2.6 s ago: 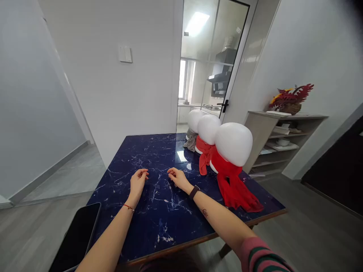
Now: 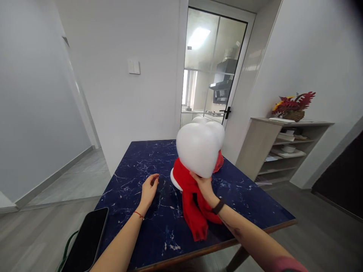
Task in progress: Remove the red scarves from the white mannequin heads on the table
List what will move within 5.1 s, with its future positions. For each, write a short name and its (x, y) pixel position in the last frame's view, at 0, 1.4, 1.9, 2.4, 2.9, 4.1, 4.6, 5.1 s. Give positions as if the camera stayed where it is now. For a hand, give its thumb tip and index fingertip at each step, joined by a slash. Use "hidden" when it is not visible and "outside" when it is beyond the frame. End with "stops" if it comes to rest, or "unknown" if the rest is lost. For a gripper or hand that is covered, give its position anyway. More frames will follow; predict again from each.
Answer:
white mannequin head: (197, 150) (166, 146) stops
bright red scarf: (192, 195) (167, 183) (166, 185) (165, 185) (165, 185) (168, 176) (166, 179) (171, 182)
left hand: (158, 179)/(159, 175) (158, 178)/(160, 173) (159, 179)/(162, 171) (157, 179)/(161, 173) (156, 176)/(160, 172) (150, 178)/(154, 172) (152, 182)/(155, 176) (146, 180)/(149, 177)
right hand: (193, 172)/(198, 162) (177, 179)/(176, 180) (174, 179)/(168, 177) (172, 179)/(167, 175) (173, 178)/(170, 176) (187, 171)/(187, 164) (171, 178)/(174, 183) (191, 161)/(190, 172)

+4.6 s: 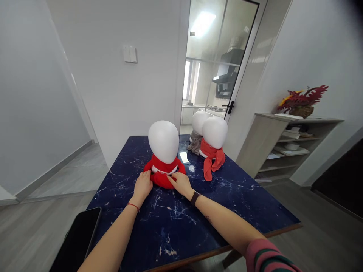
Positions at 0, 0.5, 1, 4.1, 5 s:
bright red scarf: (163, 177) (168, 181) (164, 182) (140, 169) (179, 183)
left hand: (148, 180)/(152, 173) (142, 177)/(145, 174) (155, 178)/(153, 176) (158, 180)/(157, 170) (159, 180)/(157, 170)
right hand: (169, 177)/(172, 181) (190, 159)/(189, 170) (185, 169)/(189, 160) (159, 100)/(158, 103) (187, 191)/(189, 175)

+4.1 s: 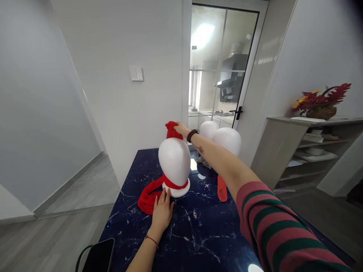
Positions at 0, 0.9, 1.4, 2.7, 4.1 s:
bright red scarf: (153, 193) (195, 208) (153, 193) (181, 213) (203, 204)
left hand: (172, 202)/(170, 189) (172, 202)/(169, 189) (172, 202)/(169, 190) (178, 207)/(177, 213) (176, 212)/(175, 201)
right hand: (169, 118)/(167, 120) (205, 217)/(205, 197) (196, 155)/(195, 154) (204, 198)/(200, 194) (219, 188)/(209, 185)

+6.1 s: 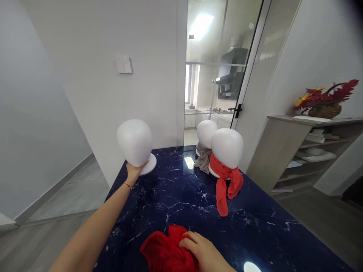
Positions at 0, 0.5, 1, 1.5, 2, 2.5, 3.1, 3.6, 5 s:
bright red scarf: (168, 249) (169, 242) (170, 237) (202, 243) (183, 249) (161, 165) (148, 171) stops
white mannequin head: (227, 148) (227, 148) (227, 148) (227, 148) (227, 148) (227, 148) (227, 148) (227, 148) (172, 182)
coral red scarf: (226, 178) (226, 178) (226, 178) (226, 178) (226, 178) (226, 178) (226, 178) (223, 177) (187, 235)
left hand: (147, 162)/(138, 157) (142, 158)/(131, 154) (139, 167)/(125, 163) (185, 221)/(189, 208) (184, 228)/(184, 217) (174, 224)/(174, 208) (176, 223)/(181, 220) (176, 223)/(181, 220) (164, 221)/(160, 217)

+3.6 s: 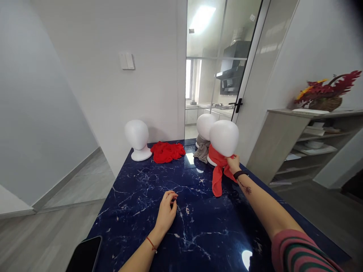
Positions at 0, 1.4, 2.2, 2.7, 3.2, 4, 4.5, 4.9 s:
white mannequin head: (224, 138) (172, 166) stops
coral red scarf: (220, 165) (185, 210) (186, 208) (182, 207) (178, 196) (178, 201) (178, 196) (183, 204)
left hand: (176, 200)/(180, 198) (165, 198)/(162, 195) (174, 209)/(177, 208) (167, 210)/(168, 215) (151, 215)/(153, 216) (162, 212)/(166, 208) (151, 210)/(152, 211) (146, 203)/(149, 203)
right hand: (225, 155)/(232, 154) (191, 191)/(190, 186) (189, 194)/(188, 194) (191, 190)/(190, 191) unknown

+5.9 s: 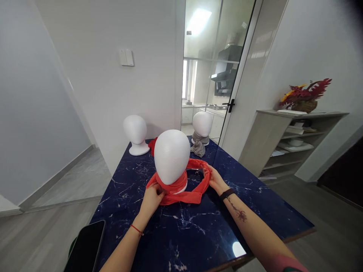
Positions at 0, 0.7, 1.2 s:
coral red scarf: (180, 193) (173, 188) (209, 200)
right hand: (204, 166)/(204, 164) (171, 117)/(170, 117) (207, 142)/(203, 143)

